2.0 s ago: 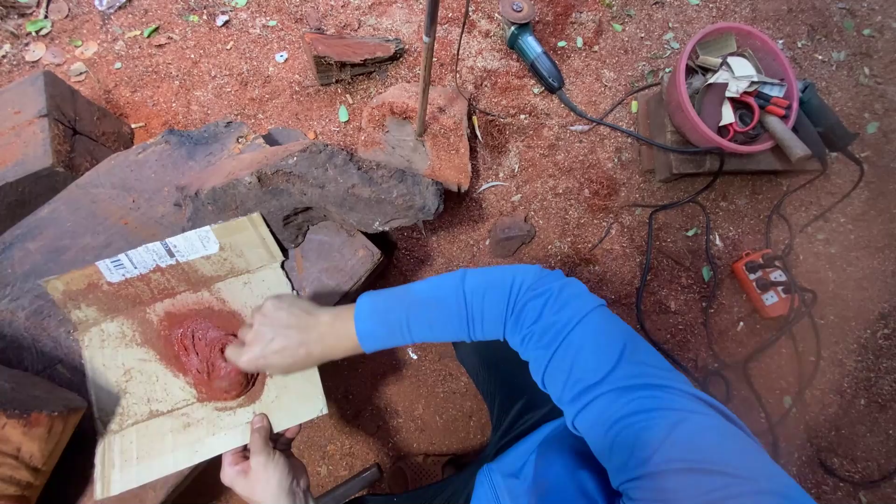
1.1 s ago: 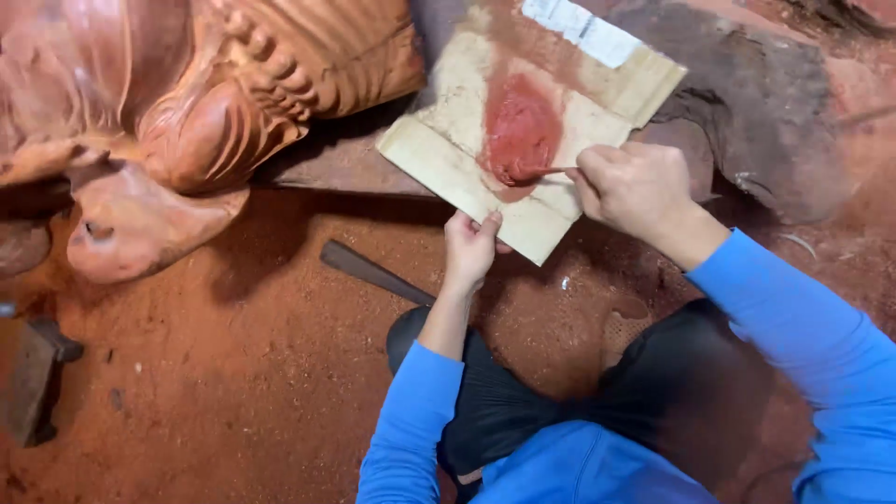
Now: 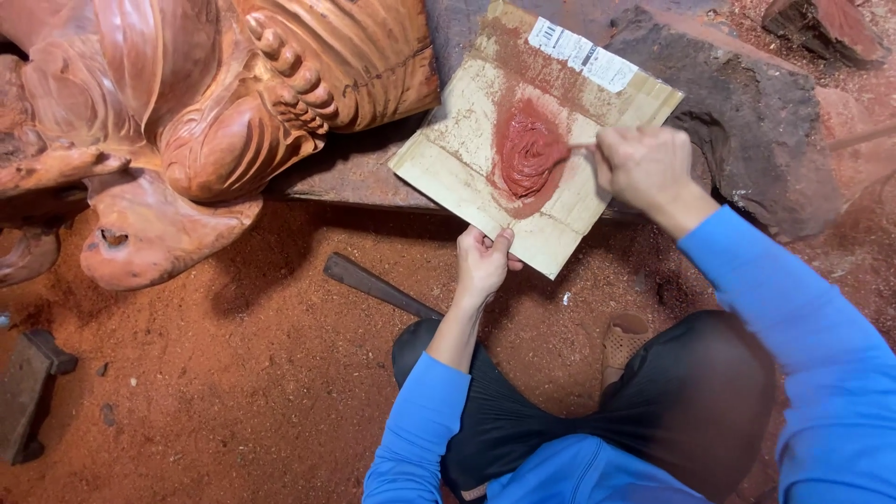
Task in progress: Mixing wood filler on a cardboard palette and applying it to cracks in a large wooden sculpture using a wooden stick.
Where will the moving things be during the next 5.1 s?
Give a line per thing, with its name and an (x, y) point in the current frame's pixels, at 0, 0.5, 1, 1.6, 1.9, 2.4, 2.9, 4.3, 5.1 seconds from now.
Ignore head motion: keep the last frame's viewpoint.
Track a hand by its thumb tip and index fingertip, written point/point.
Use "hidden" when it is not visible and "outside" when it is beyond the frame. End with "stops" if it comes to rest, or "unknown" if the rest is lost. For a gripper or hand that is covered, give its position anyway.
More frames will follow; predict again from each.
cardboard palette with white label: (535, 137) (537, 138) (533, 133) (532, 131) (533, 135) (537, 137) (527, 128) (578, 114) (627, 70)
thin wooden mixing stick: (577, 147) (549, 198) (540, 174) (552, 168) (557, 166) (585, 151) (717, 64) stops
long rough wood slab with one flat cut face: (735, 119) (735, 119) (735, 119) (735, 119) (735, 119) (735, 119) (735, 119) outside outside
left hand: (504, 228)/(503, 228) (504, 227)/(503, 228) (504, 226)/(503, 227) (505, 225)/(504, 225) (504, 226)/(503, 226) (510, 228)/(510, 225) (497, 224)/(490, 218) (592, 208)/(565, 192) (475, 227)/(482, 251)
right hand: (602, 142)/(615, 150) (586, 195)/(589, 202) (565, 180)/(572, 182) (562, 159)/(566, 151) (589, 163)/(601, 168) (617, 159)/(620, 163) (487, 272)/(495, 260) outside outside

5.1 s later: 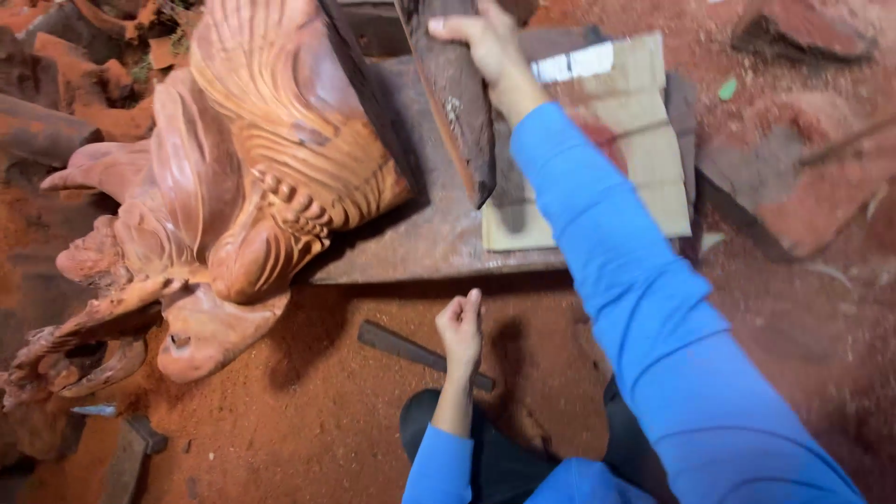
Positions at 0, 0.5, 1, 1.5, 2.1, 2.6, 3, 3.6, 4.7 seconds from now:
cardboard palette with white label: (595, 140) (595, 140) (595, 140) (595, 140) (595, 140) (609, 158) (607, 165) (598, 179) (574, 196)
thin wooden mixing stick: (655, 125) (655, 125) (655, 125) (655, 125) (655, 125) (655, 125) (655, 125) (655, 125) (658, 187)
long rough wood slab with one flat cut face: (451, 77) (426, 64) (426, 76) (448, 134) (433, 200) (460, 207) (455, 215) (468, 198) (457, 193)
left hand: (474, 295)/(482, 316) (452, 296)/(454, 302) (461, 294)/(463, 297) (446, 253)/(462, 242) (430, 275)/(447, 268) (450, 290)/(442, 293) (481, 300)/(430, 276) (493, 286)/(435, 261) (495, 290)/(441, 260)
right hand: (445, 29)/(446, 3) (431, 53)/(445, 61) (419, 53)/(443, 59) (450, 103)/(473, 102) (677, 130)/(703, 136) (705, 208)/(713, 213) (702, 222)/(703, 221) (686, 226)/(691, 223) (667, 197)/(678, 185)

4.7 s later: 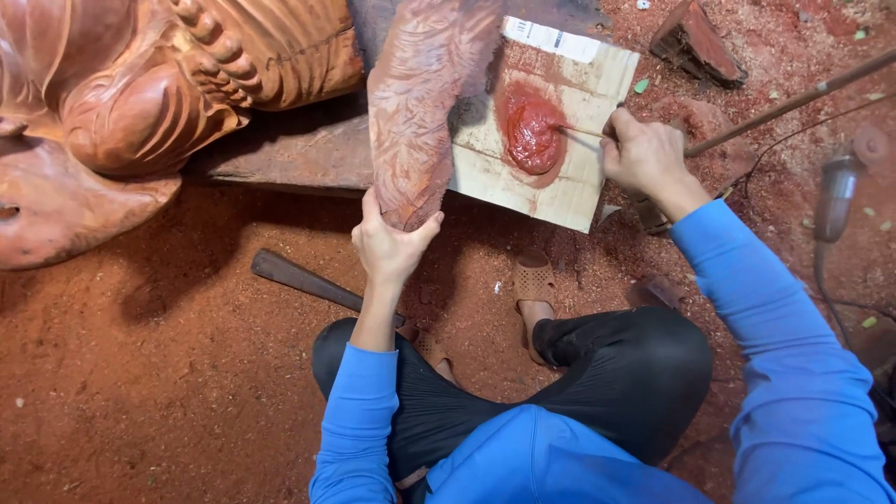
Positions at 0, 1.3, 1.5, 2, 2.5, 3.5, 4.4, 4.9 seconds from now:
thin wooden mixing stick: (595, 136) (631, 76) (640, 64) (571, 53) (504, 60) (531, 68) (593, 127) (585, 129)
right hand: (604, 145)/(613, 135) (649, 103)/(654, 97) (660, 90)/(651, 97) (591, 72)/(586, 68) (530, 69)/(527, 82) (551, 71)/(561, 81) (601, 140)/(597, 138) (596, 139)/(594, 139)

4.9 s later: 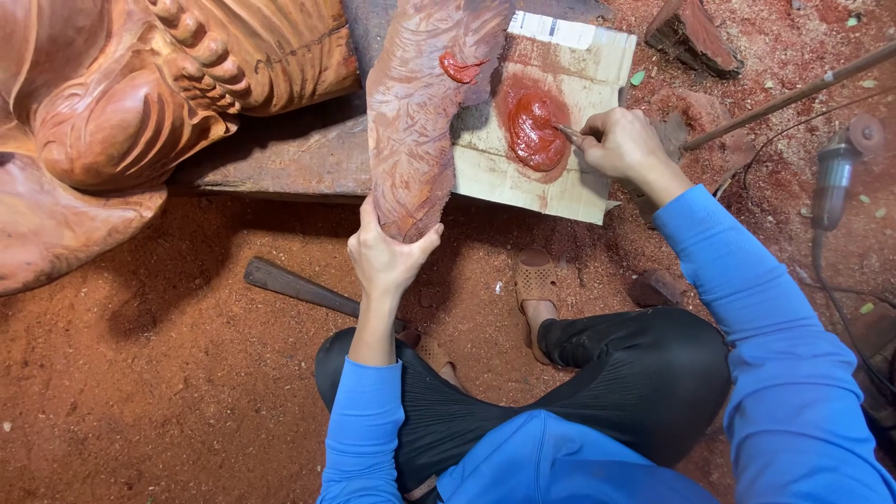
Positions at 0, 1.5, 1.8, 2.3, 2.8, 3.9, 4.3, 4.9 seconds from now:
thin wooden mixing stick: (571, 133) (642, 44) (611, 14) (522, 27) (519, 16) (492, 64) (461, 131) (483, 99)
right hand: (584, 144)/(581, 144) (648, 65)/(663, 56) (621, 29)/(622, 21) (543, 28)/(539, 26) (549, 38)/(542, 42) (511, 72)/(506, 70) (483, 150)/(484, 156) (504, 114)/(499, 106)

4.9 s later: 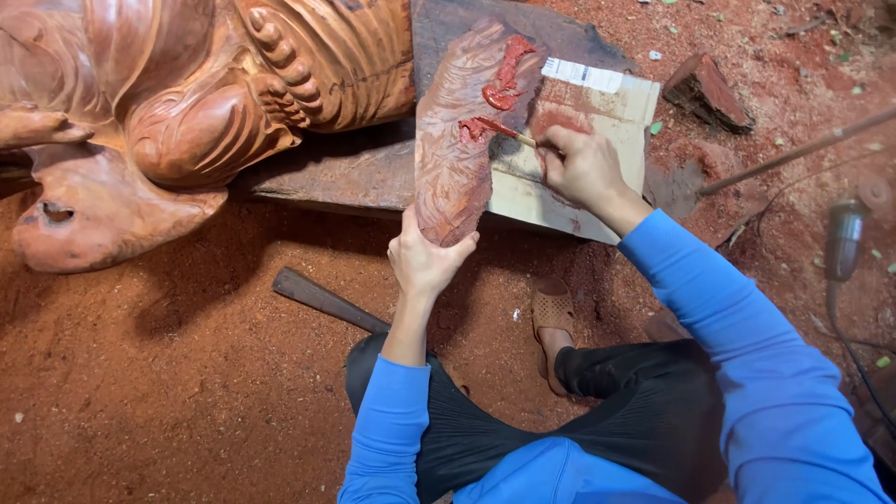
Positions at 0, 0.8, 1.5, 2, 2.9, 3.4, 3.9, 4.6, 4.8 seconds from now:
thin wooden mixing stick: (524, 137) (610, 190) (611, 173) (643, 156) (506, 178) (499, 175) (515, 184) (525, 196) (538, 206)
long rough wood slab with one flat cut face: (462, 126) (477, 126) (481, 126) (482, 128) (469, 135) stops
right hand: (543, 151)/(538, 145) (626, 205)/(622, 194) (622, 183)/(621, 172) (651, 174)/(658, 163) (528, 184)/(523, 180) (539, 187)/(526, 181) (548, 206)/(541, 206) (552, 215)/(543, 206) (577, 227)/(563, 216)

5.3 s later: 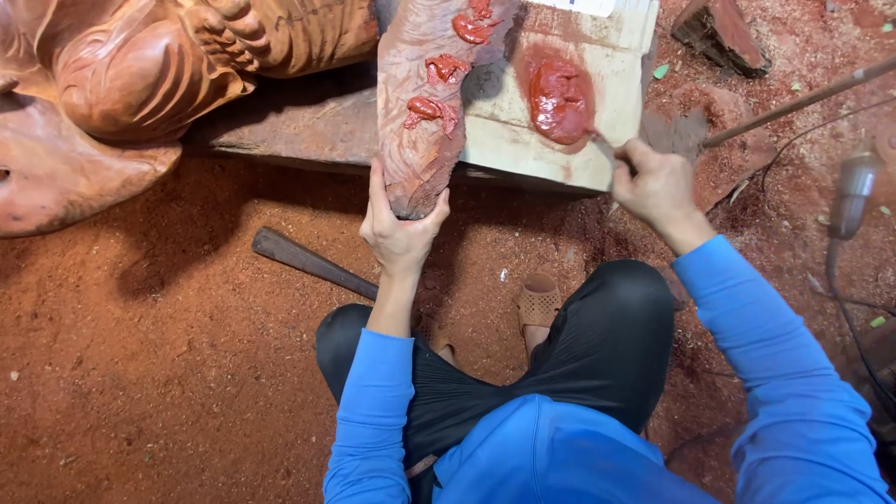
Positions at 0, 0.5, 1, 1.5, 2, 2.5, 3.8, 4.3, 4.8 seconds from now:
thin wooden mixing stick: (605, 146) (568, 156) (574, 125) (601, 104) (634, 79) (626, 74) (473, 170) (484, 143) (464, 192)
long rough wood slab with one flat cut face: (427, 73) (433, 73) (453, 46) (455, 68) (435, 63) (427, 75) (422, 150) (426, 140) (428, 130)
left hand: (446, 192)/(378, 160) (448, 191)/(381, 158) (443, 181)/(386, 146) (442, 199)/(397, 153) (444, 192)/(376, 162) (444, 194)/(379, 166) (446, 195)/(384, 164) (448, 209)/(387, 163) (453, 209)/(391, 169)
right hand: (621, 168)/(615, 156) (579, 174)/(573, 163) (587, 143)/(580, 139) (592, 152)/(590, 132) (653, 105)/(649, 89) (649, 97)/(646, 80) (505, 176)/(488, 176) (527, 157)/(505, 146) (503, 212)/(481, 203)

